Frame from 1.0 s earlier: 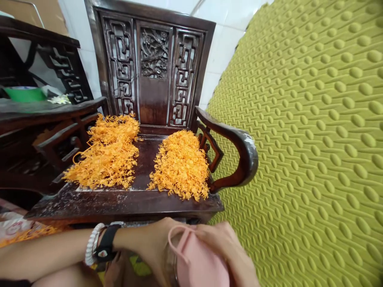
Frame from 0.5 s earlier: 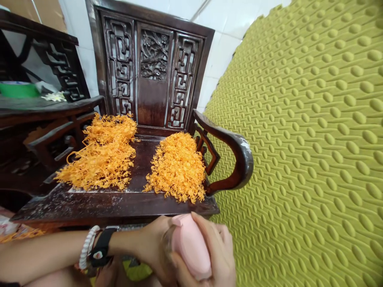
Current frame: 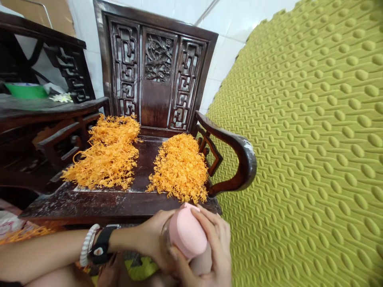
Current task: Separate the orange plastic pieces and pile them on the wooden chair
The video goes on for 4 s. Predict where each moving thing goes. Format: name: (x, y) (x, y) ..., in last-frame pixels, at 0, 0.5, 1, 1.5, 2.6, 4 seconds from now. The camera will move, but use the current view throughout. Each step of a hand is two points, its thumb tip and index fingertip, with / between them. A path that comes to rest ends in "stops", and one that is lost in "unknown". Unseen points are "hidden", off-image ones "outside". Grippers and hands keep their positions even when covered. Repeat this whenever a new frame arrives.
clear bottle with pink lid: (184, 235) (186, 240) (195, 256) (186, 246) (188, 247) (185, 253)
left hand: (177, 266)/(193, 224) outside/(196, 230) outside/(211, 237) outside/(199, 233) outside/(201, 242) outside/(196, 254)
right hand: (176, 247)/(191, 214) (184, 252)/(196, 223) (191, 265)/(214, 229) (185, 269)/(200, 214) (181, 261)/(205, 211) (241, 236)/(215, 224)

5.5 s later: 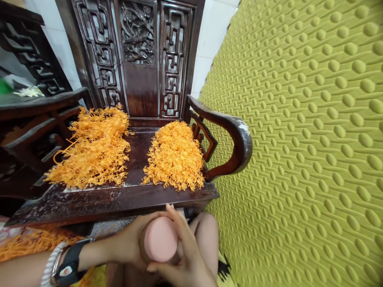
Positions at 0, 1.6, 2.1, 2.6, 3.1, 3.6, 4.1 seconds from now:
clear bottle with pink lid: (160, 241) (155, 217) (154, 221) (154, 226) (155, 225) stops
bunch of orange plastic sprigs: hidden hidden hidden hidden hidden (86, 165) (77, 162)
left hand: (152, 283)/(174, 219) (139, 257)/(153, 236) unknown
right hand: (150, 273)/(169, 208) (151, 215)/(152, 207) unknown

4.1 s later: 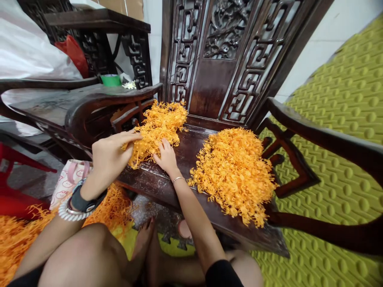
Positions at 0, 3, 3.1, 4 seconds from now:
bunch of orange plastic sprigs: (144, 148) hidden (150, 221) (144, 226)
left hand: (133, 141)/(142, 138) (157, 136)/(154, 131) stops

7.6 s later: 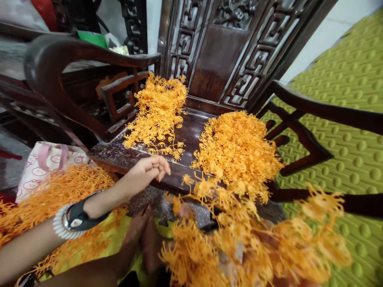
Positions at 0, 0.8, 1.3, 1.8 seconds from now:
bunch of orange plastic sprigs: hidden (233, 269) (199, 251) (172, 223)
left hand: (159, 174)/(166, 173) (180, 261)/(193, 248) (171, 248)/(186, 240) (174, 213)/(186, 212)

